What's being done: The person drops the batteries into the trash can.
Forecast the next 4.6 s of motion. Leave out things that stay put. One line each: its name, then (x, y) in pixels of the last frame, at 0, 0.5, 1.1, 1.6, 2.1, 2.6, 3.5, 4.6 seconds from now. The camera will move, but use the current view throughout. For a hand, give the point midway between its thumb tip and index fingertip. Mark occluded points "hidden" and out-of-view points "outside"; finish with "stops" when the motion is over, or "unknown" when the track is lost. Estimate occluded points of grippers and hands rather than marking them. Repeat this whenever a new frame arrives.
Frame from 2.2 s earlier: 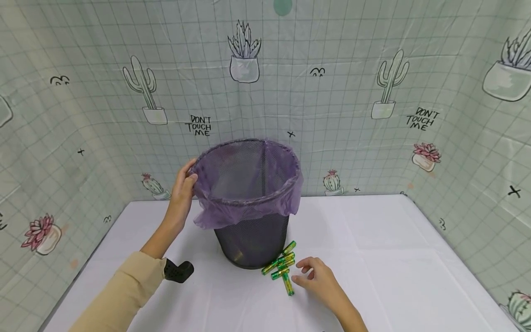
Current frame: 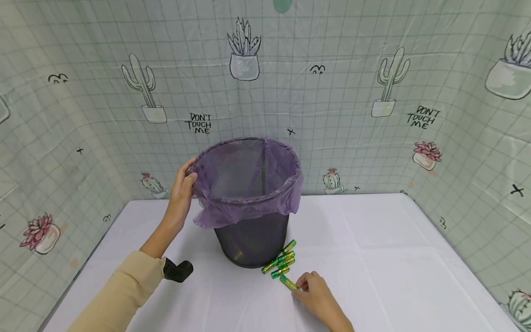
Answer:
green and gold battery: (289, 282) (290, 284) (297, 264) (298, 242) (295, 212) (288, 186) (278, 181) hidden
right hand: (297, 288) (299, 282) (301, 258) (302, 239) (300, 207) (291, 179) (280, 177) (294, 183)

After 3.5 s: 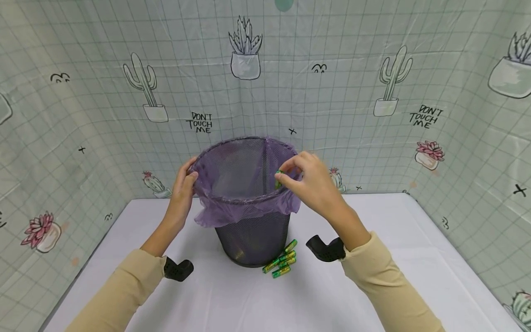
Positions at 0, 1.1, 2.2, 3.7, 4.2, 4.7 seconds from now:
right hand: (281, 176) (295, 182) (300, 230) (292, 268) (290, 270) (290, 272)

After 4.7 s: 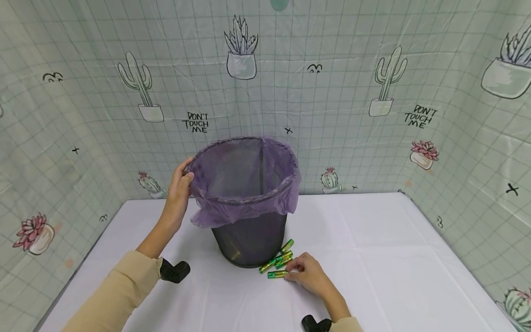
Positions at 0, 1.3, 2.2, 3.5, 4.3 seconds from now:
green and gold battery: (277, 275) (286, 245) (279, 188) hidden hidden
right hand: (287, 272) (292, 240) (286, 183) (272, 185) (293, 184)

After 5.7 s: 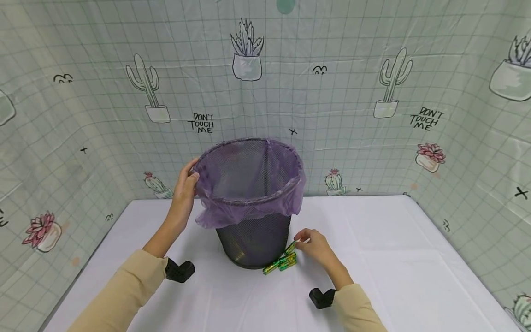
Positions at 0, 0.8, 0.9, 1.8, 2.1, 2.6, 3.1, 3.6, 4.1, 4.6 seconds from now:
green and gold battery: (290, 247) (293, 251) (294, 251) (297, 255) (298, 253) (298, 246) (299, 236) (296, 218) (284, 182) (281, 180)
right hand: (297, 241) (294, 251) (294, 252) (296, 253) (298, 250) (299, 243) (299, 233) (298, 213) (287, 178) (282, 180)

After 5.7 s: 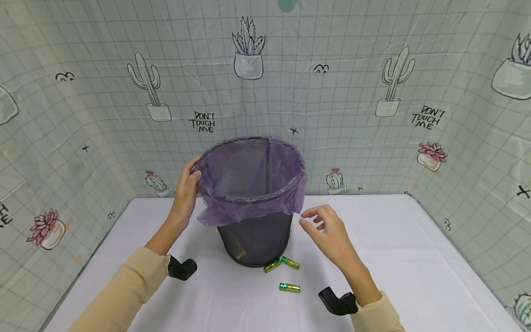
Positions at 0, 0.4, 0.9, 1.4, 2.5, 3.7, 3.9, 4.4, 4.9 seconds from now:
green and gold battery: (290, 288) (290, 288) (290, 288) (290, 288) (290, 288) (296, 258) (298, 238) (297, 190) (284, 177)
right hand: (303, 218) (304, 238) (303, 263) (301, 282) (298, 289) (303, 253) (307, 234) (302, 183) (289, 170)

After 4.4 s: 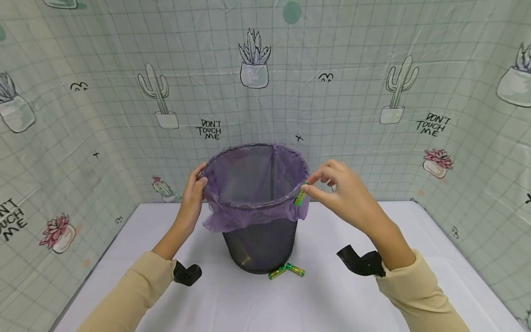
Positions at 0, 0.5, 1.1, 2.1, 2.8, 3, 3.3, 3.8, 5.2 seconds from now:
green and gold battery: (301, 196) (289, 182) hidden hidden hidden hidden hidden hidden hidden
right hand: (307, 189) (294, 175) (293, 188) (310, 203) (310, 243) (309, 252) (308, 261) (306, 271) (308, 271)

